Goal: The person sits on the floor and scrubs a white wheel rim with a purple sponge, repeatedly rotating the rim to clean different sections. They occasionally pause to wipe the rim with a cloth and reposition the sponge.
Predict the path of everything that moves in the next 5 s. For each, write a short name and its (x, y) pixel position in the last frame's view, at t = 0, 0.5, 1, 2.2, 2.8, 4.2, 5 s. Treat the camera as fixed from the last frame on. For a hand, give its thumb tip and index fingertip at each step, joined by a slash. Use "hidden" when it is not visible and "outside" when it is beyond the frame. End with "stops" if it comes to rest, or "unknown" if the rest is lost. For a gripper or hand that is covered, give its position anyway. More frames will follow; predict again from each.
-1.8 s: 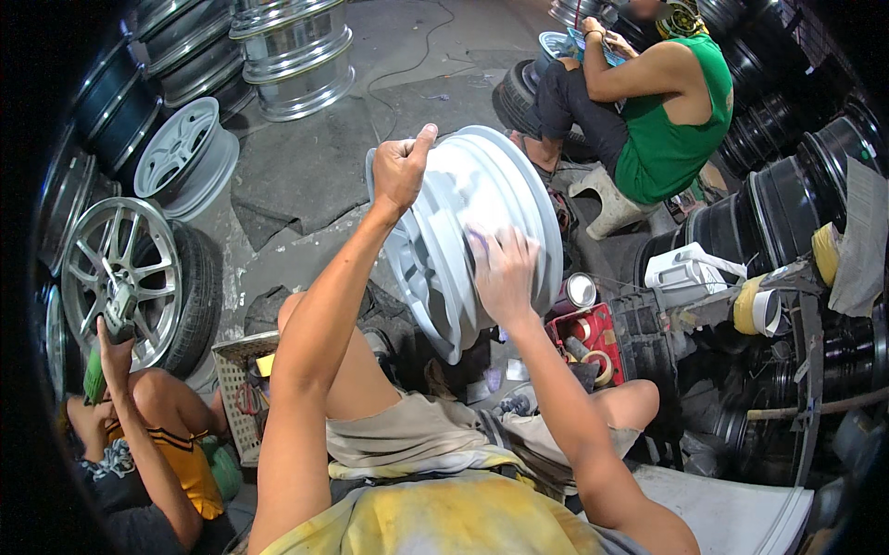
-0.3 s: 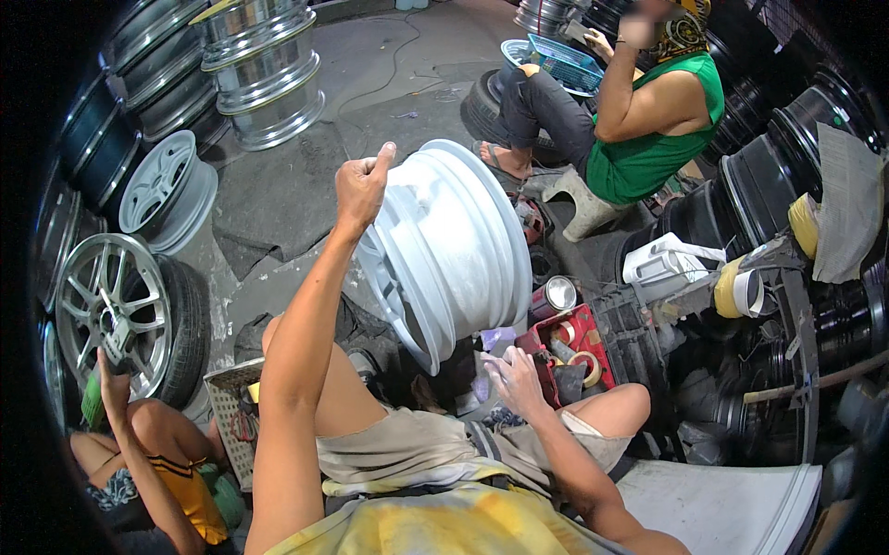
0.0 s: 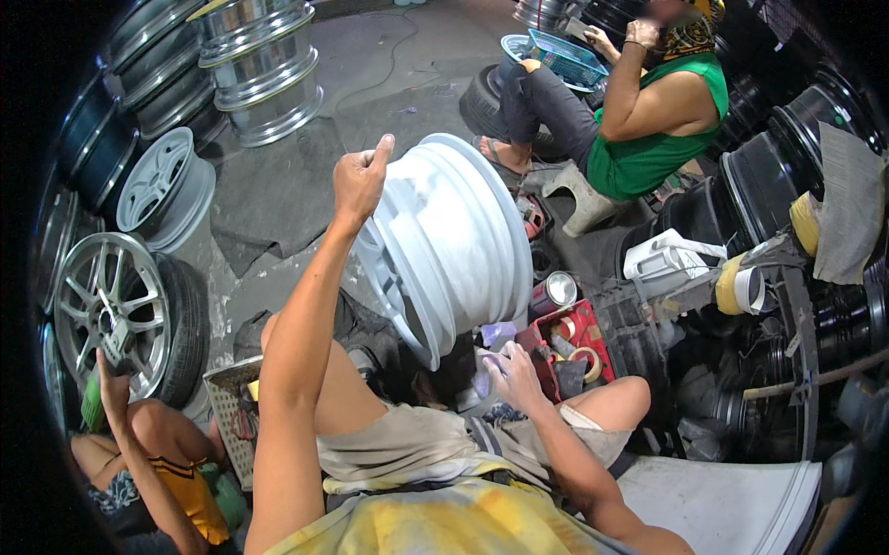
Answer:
purple sponge: (489, 361) (485, 372) (520, 352) stops
left hand: (390, 138)/(370, 182) (433, 184)/(403, 167) (490, 339)/(490, 278) (509, 296)/(497, 247) (596, 494)/(619, 444) (642, 524)/(674, 452) (660, 516)/(646, 461)
right hand: (489, 365)/(485, 351) (486, 367)/(490, 364) (516, 352)/(518, 351) stops

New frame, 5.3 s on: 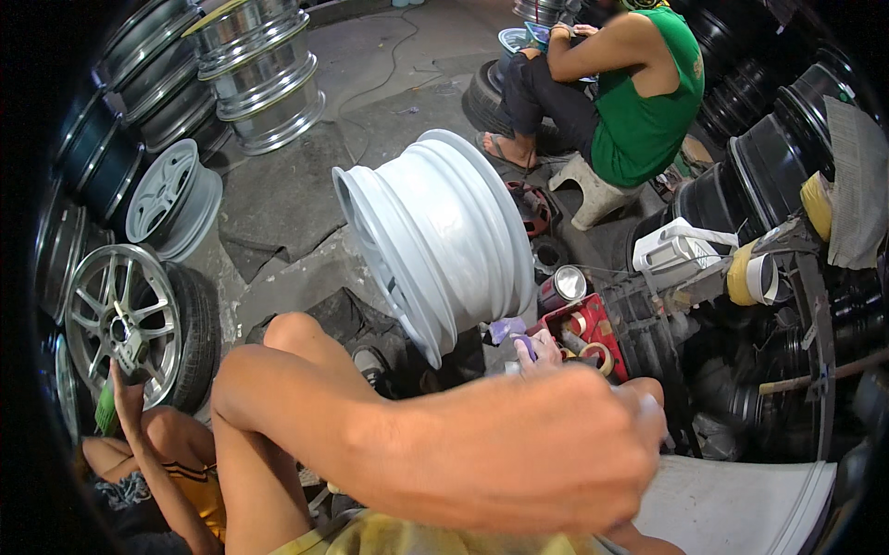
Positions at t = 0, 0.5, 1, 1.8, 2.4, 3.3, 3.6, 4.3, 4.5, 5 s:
purple sponge: (525, 344) (539, 338) (538, 336) (539, 335) (535, 336) (521, 276) (507, 234) (507, 235) (512, 249) (506, 239)
left hand: (594, 481)/(605, 439) (419, 142)/(415, 139) (360, 168)/(337, 169) (352, 176)/(340, 178) stops
right hand: (520, 343)/(525, 343) (535, 336)/(534, 329) (534, 333)/(534, 322) (536, 333)/(534, 320) (532, 333)/(532, 322) (513, 272)/(514, 251) (496, 236)/(499, 215) (498, 238)/(500, 220) stops

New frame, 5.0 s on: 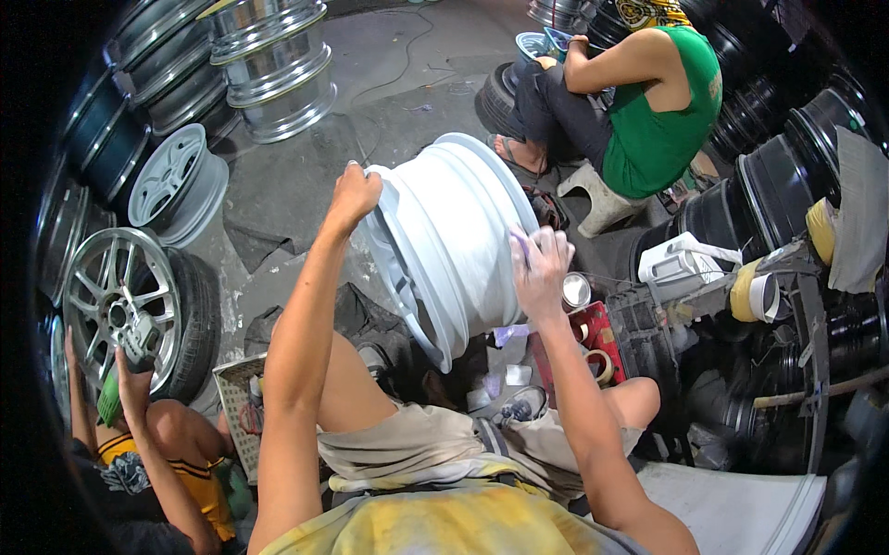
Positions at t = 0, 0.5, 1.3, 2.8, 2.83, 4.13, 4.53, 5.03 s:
purple sponge: (521, 246) (522, 236) (524, 255) (529, 267) (523, 244) (523, 256) (532, 346) (526, 356)
left hand: (373, 175)/(360, 175) (371, 174)/(359, 176) (372, 172)/(357, 174) (375, 172)/(361, 175) (377, 174)/(362, 175) (361, 160)/(347, 164) (464, 173)/(451, 140) (513, 286)/(513, 239)
right hand: (515, 246)/(517, 232) (518, 240)/(518, 229) (515, 250)/(514, 231) (521, 255)/(521, 243) (518, 244)/(519, 233) (510, 256)/(514, 240) (526, 345)/(530, 346) (517, 356)/(524, 355)

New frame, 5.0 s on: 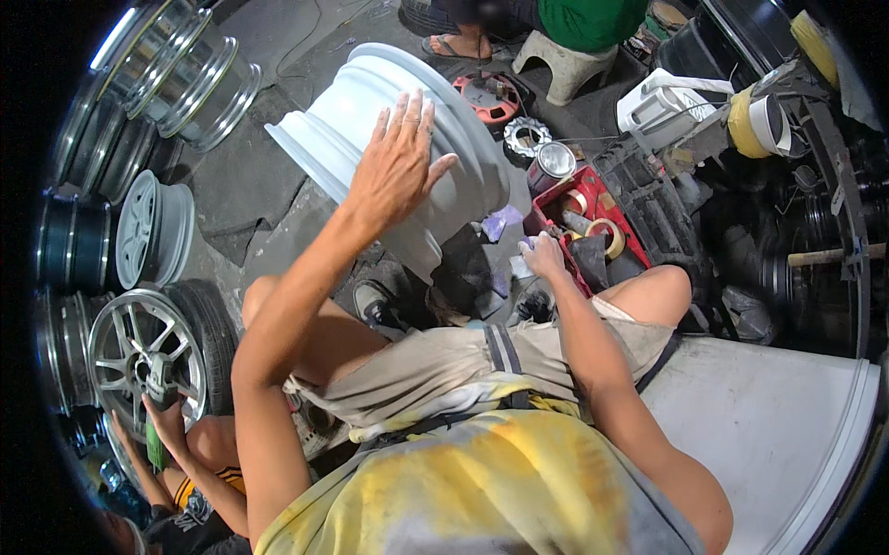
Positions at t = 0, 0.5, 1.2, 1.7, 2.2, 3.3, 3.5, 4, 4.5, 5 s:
purple sponge: (529, 244) hidden hidden hidden (480, 283) hidden hidden hidden hidden hidden
left hand: (462, 170)/(445, 121) (483, 258)/(448, 259) (492, 279)/(461, 276) (494, 280)/(471, 279) (491, 233)/(466, 233) (286, 89)/(297, 135) (297, 93)/(301, 142) (332, 108)/(327, 148) (285, 84)/(290, 122) (287, 85)/(291, 123)
right hand: (519, 247)/(527, 244) (507, 251)/(520, 245) (512, 270)/(522, 268) (496, 299)/(495, 291) (498, 297)/(499, 291) (463, 145)/(454, 123) (392, 81)/(389, 68) (435, 90)/(420, 76) (487, 157)/(469, 139) (433, 127)/(419, 109)

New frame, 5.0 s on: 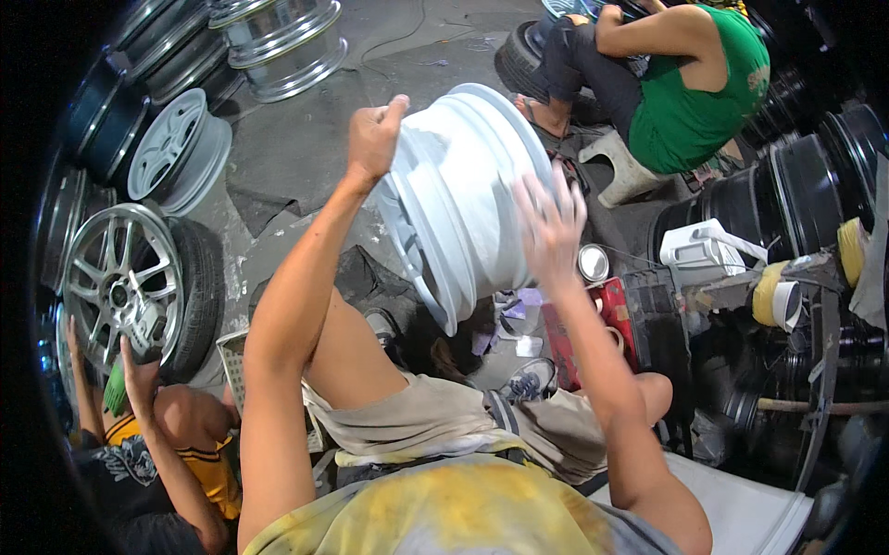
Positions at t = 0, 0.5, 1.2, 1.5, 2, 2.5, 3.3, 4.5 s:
white wheel rim: (465, 204) (464, 199) (468, 210) (467, 200) (469, 215) (470, 216) (457, 220) (475, 217)
purple sponge: hidden hidden (443, 130) (503, 305) (443, 131) (463, 164) hidden hidden
left hand: (399, 97)/(384, 137) (393, 84)/(380, 120) (410, 100)/(390, 137) (396, 83)/(383, 122) (421, 111)/(403, 153) (426, 117)/(407, 159) (433, 135)/(415, 173) (427, 118)/(407, 160)
right hand: (518, 208)/(513, 185) (527, 269)/(527, 249) (447, 136)/(449, 131) (499, 321)/(494, 303) (450, 147)/(447, 139) (474, 180)/(466, 164) (473, 162)/(468, 144) (465, 155)/(460, 138)

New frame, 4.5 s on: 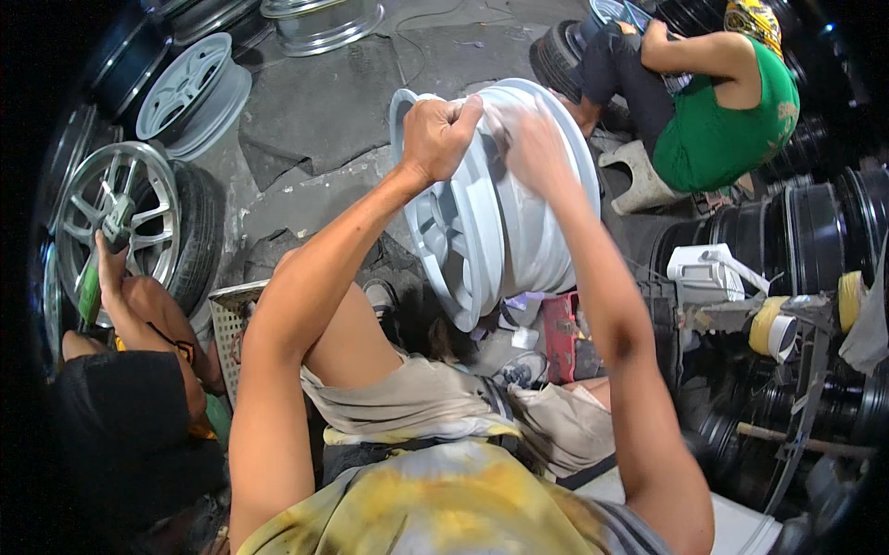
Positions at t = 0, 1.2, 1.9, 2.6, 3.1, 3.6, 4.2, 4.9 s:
white wheel rim: (500, 201) (496, 188) (501, 193) (495, 189) (491, 188) (487, 193) (476, 163) (492, 182)
left hand: (474, 94)/(445, 132) (444, 69)/(424, 105) (460, 78)/(434, 115) (451, 71)/(426, 107) (453, 73)/(433, 109) (450, 74)/(426, 107) (491, 103)/(457, 76) (512, 233)/(513, 155)
right hand: (500, 138)/(497, 121) (512, 230)/(515, 203) (531, 206)/(532, 180) (507, 246)/(505, 218) (505, 236)/(502, 210) (498, 122)/(498, 109) (522, 289)/(523, 282) (544, 285)/(535, 283)

